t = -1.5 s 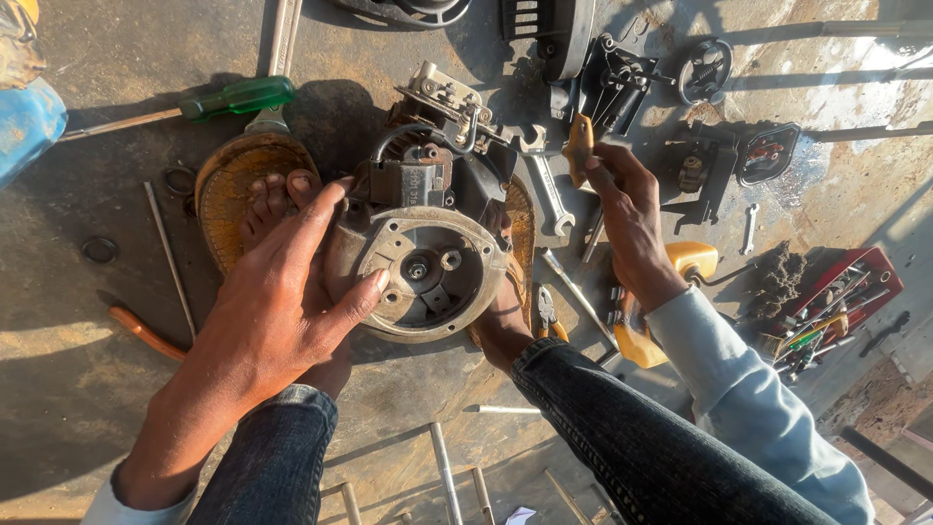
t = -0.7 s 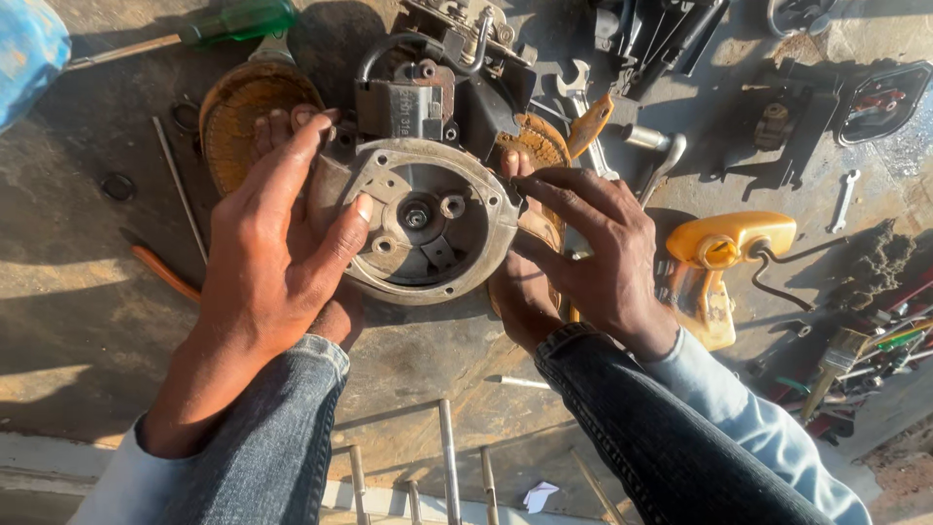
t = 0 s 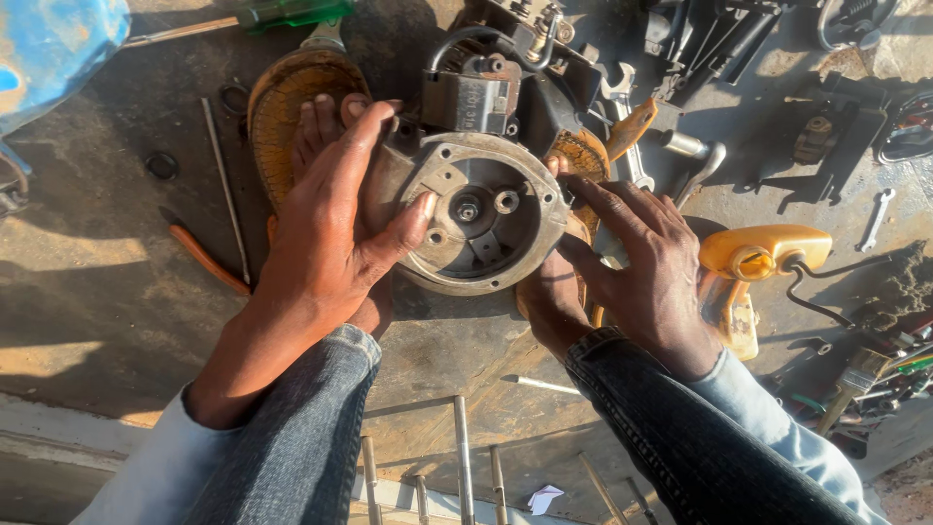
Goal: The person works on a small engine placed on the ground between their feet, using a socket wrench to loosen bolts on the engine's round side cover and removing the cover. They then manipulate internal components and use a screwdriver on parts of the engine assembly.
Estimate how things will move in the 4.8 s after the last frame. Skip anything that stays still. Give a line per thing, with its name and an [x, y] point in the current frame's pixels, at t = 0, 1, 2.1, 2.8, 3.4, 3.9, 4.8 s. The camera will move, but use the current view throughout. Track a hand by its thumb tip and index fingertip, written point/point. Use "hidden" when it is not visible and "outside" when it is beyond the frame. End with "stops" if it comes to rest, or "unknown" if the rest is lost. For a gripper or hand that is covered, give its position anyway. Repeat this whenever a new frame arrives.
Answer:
small engine with round metal cover: [475, 160] [386, 181] stops
small dark bolt: hidden [292, 153] hidden hidden [353, 132] [311, 189] [311, 189]
small dark bolt: [563, 179] hidden [497, 175] [475, 183] [475, 189] [482, 232] [482, 232]
left hand: [429, 208]/[386, 110] [306, 173]/[318, 145] [335, 137]/[380, 98] [345, 100]/[357, 114] [362, 122]/[359, 88] [345, 353]/[367, 330] [342, 344]/[361, 321]
right hand: [558, 244]/[568, 177] [582, 236]/[574, 209] [543, 219]/[562, 182] [528, 223]/[545, 185] [531, 216]/[534, 196] [567, 241]/[591, 204] [550, 271]/[573, 226]

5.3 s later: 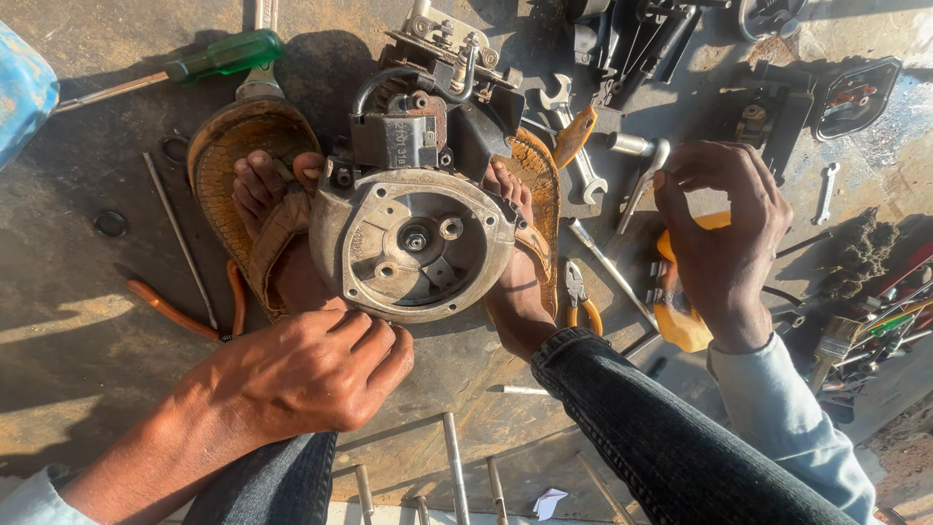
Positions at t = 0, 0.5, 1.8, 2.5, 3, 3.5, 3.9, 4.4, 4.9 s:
yellow T-handle wrench: [573, 139] [570, 152] [504, 423] [411, 493] [416, 508] [412, 492] [383, 522] outside outside
small dark bolt: hidden hidden [429, 333] [435, 340] [431, 346] [417, 369] [399, 395] [434, 385] [421, 404]
left hand: [372, 355]/[396, 329] [395, 352]/[406, 325] [403, 357]/[422, 329] [422, 363]/[418, 347] [420, 368]/[415, 347] [427, 361]/[387, 357] [421, 353]/[413, 306] [426, 347]/[438, 330] [430, 354]/[441, 332]
right hand: [656, 178]/[675, 161] [575, 169]/[556, 132] [596, 396]/[564, 349] [534, 463]/[454, 410] [512, 520]/[473, 453] [514, 505]/[466, 471] outside/[376, 463] [521, 514]/[460, 451] [468, 506]/[405, 475]

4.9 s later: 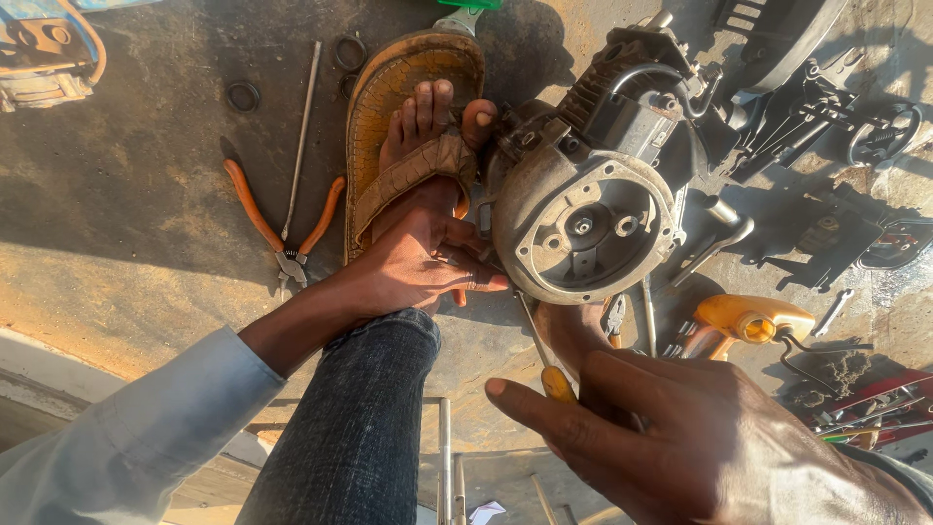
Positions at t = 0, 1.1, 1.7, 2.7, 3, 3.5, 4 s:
yellow T-handle wrench: [557, 386] [549, 427] [586, 397] [552, 449] [572, 441] [564, 426] [574, 460]
left hand: [478, 277]/[489, 262] [495, 318]/[502, 282] [495, 325]/[502, 291] [499, 336]/[501, 299] [499, 339]/[502, 302] stops
right hand: [533, 422]/[479, 362] [582, 452]/[547, 372] [581, 462]/[551, 402] [580, 490]/[546, 434] [584, 501]/[547, 441] [582, 479]/[555, 398] [603, 491]/[558, 440]

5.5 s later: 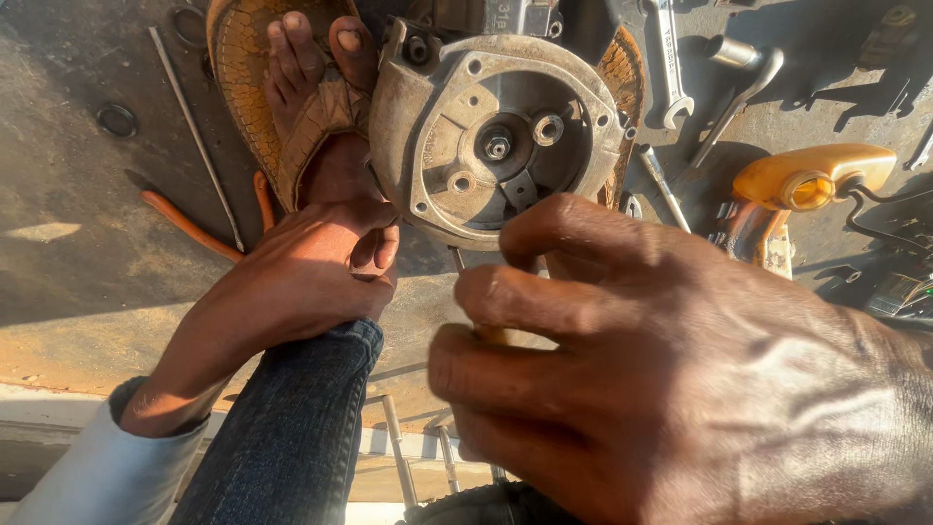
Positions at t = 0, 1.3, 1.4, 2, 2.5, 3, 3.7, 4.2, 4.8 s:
yellow T-handle wrench: [490, 332] [506, 362] [483, 363] [503, 361] [452, 379] [460, 393] [484, 327] [414, 403] [398, 411]
small dark bolt: hidden hidden hidden [421, 236] [369, 267] [383, 273] hidden hidden hidden
left hand: [389, 290]/[370, 270] [426, 244]/[444, 209] [418, 247]/[448, 212] [411, 249]/[437, 219] [400, 268]/[427, 225] [399, 281]/[426, 236] [390, 290]/[420, 243] [396, 356]/[401, 339] [396, 326]/[432, 331]
right hand: [554, 470]/[486, 390] [484, 394]/[429, 315] [494, 401]/[435, 310] [549, 393]/[486, 324] [494, 408]/[411, 325] [469, 419]/[391, 287] [528, 385]/[480, 301] [419, 461]/[375, 350] [428, 434]/[361, 420]

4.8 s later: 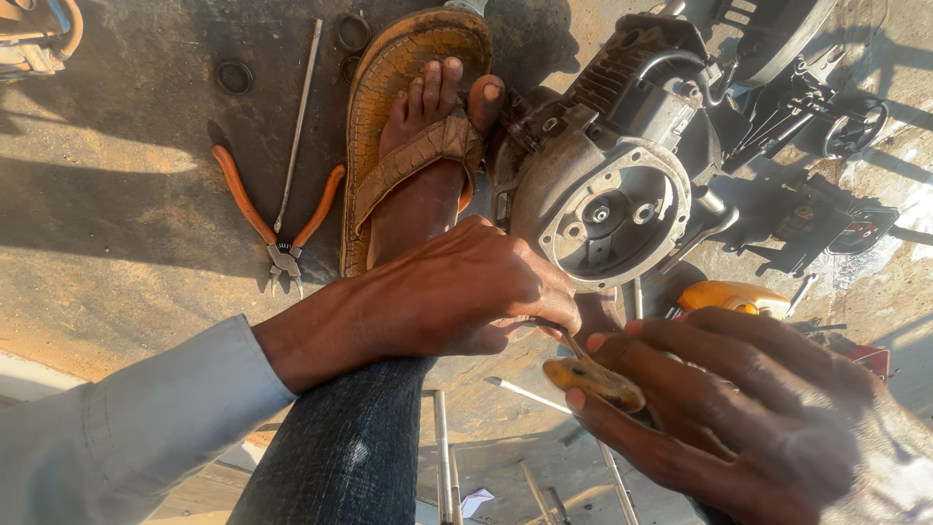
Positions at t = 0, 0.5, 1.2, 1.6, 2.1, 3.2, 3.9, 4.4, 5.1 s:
yellow T-handle wrench: [593, 382] [613, 378] [591, 379] [607, 371] [599, 362] [590, 360] [558, 318] [596, 343] [569, 388]
left hand: [511, 322]/[557, 332] [561, 322]/[569, 325] [551, 325]/[579, 321] [544, 328]/[574, 336] [566, 327]/[582, 329] [531, 323]/[568, 341] [504, 302]/[519, 263] [500, 289]/[517, 255] [496, 288]/[512, 259]
right hand: [608, 411]/[567, 383] [636, 398]/[642, 372] [642, 433]/[622, 381] [641, 422]/[600, 383] [639, 424]/[649, 401] [606, 423]/[541, 389] [608, 406]/[577, 313] [600, 415]/[547, 351] [586, 432]/[571, 347]

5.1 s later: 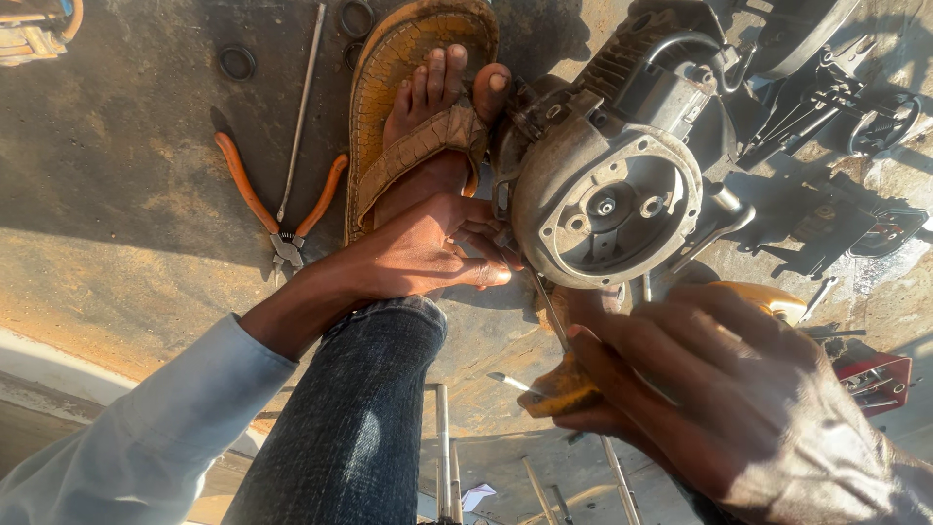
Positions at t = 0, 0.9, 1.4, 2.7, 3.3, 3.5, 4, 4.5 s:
yellow T-handle wrench: [571, 385] [529, 305] [536, 313] [561, 349] [806, 350] [821, 343] [813, 323] [829, 312]
small engine with round metal cover: [620, 152] [620, 152] [616, 175] [612, 172] [638, 178] [632, 173] [620, 167] [628, 162]
left hand: [499, 280]/[517, 250] [484, 285]/[499, 259] [600, 202]/[572, 89] [597, 187]/[583, 89] [650, 208]/[683, 105] [649, 235]/[711, 182] [614, 225]/[680, 180] [634, 225]/[683, 174]
right hand: [588, 431]/[575, 342] [571, 476]/[513, 387] [634, 452]/[573, 405] [575, 498]/[569, 429] [804, 344]/[821, 308] [805, 328]/[825, 291] [807, 305]/[823, 281] [812, 293]/[833, 261]

